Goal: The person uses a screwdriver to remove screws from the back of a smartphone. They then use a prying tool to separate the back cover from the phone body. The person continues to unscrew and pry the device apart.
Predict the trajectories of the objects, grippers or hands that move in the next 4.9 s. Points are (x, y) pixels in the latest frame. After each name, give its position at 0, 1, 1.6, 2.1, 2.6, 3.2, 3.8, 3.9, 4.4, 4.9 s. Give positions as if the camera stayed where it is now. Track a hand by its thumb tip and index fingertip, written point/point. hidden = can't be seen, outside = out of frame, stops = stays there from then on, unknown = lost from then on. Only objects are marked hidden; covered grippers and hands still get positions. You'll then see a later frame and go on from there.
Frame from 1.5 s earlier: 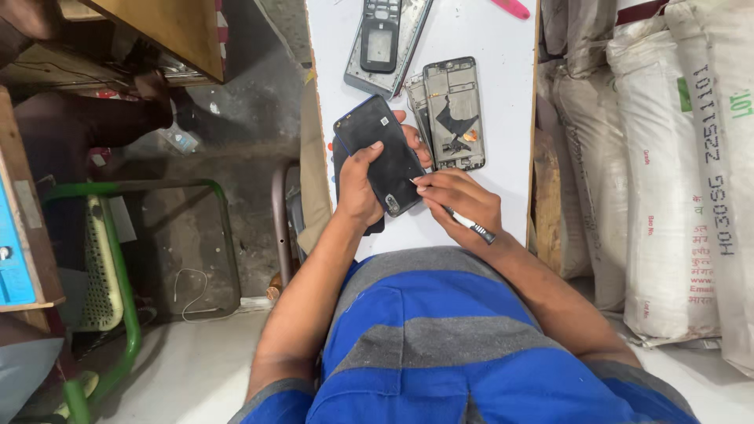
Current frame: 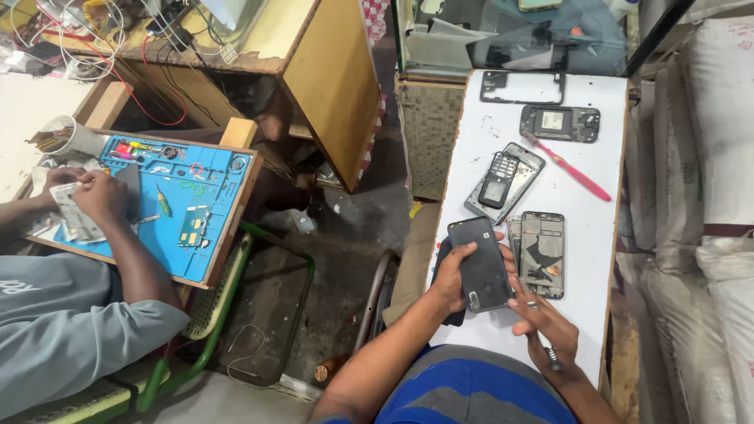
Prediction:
white-handled precision screwdriver: (544, 342) (522, 315) (521, 312) (518, 312) (512, 315) (510, 303) (511, 304) (513, 306) (525, 304) (511, 308)
left hand: (473, 243)/(500, 238) (465, 248)/(495, 247) (471, 241)/(505, 246) (476, 254)/(513, 251) (479, 254)/(508, 251) (474, 240)/(503, 234) (481, 244)/(507, 239) (479, 242)/(507, 238) (458, 235)/(499, 234) (463, 242)/(503, 245)
right hand: (514, 316)/(513, 297) (508, 292)/(504, 283) (498, 294)/(506, 287) (494, 296)/(501, 290) (496, 302)/(498, 298) (494, 289)/(497, 293) (496, 289)/(501, 290) (496, 289)/(502, 291) (506, 283)/(510, 283) (497, 289)/(498, 289)

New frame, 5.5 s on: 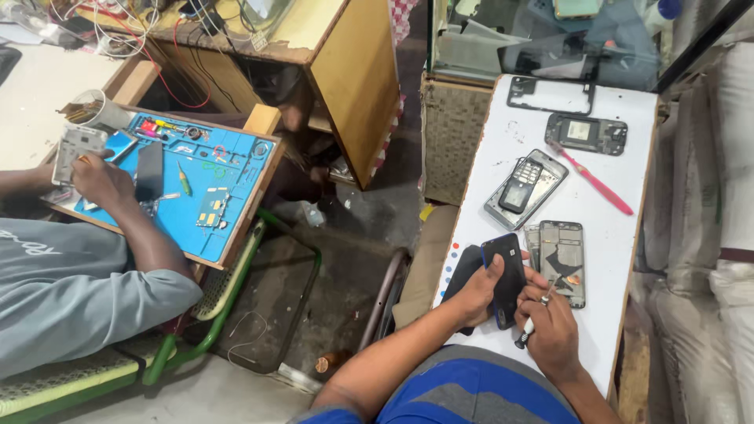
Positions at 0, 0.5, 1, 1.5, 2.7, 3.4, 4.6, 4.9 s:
white-handled precision screwdriver: (531, 320) (535, 316) (552, 319) (541, 316) (559, 313) (608, 298) (568, 290) (583, 304)
grey phone chassis with torn black film: (562, 263) (562, 263) (562, 263) (562, 263) (562, 263) (562, 263) (544, 258) (548, 260)
right hand: (519, 309)/(524, 306) (525, 295)/(526, 298) (529, 295)/(539, 296) (516, 296)/(528, 297) (535, 292)/(550, 296) (585, 278)/(597, 280) (572, 282)/(557, 267) (580, 296)/(563, 276)

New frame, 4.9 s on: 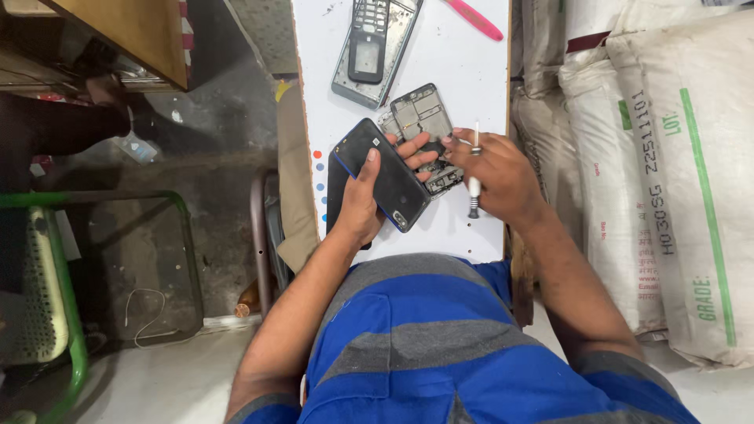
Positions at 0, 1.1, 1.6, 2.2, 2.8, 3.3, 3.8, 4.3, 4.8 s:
black smartphone with blue edge: (383, 174) (385, 178) (385, 180) (382, 179) (381, 179) (386, 183) (392, 190) stops
white-handled precision screwdriver: (475, 179) (455, 147) (452, 146) (449, 170) (451, 175) (445, 177) (452, 188) stops
left hand: (370, 147)/(399, 137) (367, 151)/(398, 140) (367, 151)/(400, 141) (366, 150)/(398, 140) (367, 151)/(396, 143) (369, 153)/(400, 146) (373, 154)/(405, 150) stops
right hand: (470, 169)/(449, 155) (429, 141)/(437, 138) (448, 139)/(440, 138) (449, 163)/(438, 161) (445, 165)/(439, 161) (453, 177)/(436, 155) (453, 182)/(443, 168) (462, 182)/(445, 171) (460, 180)/(444, 165)

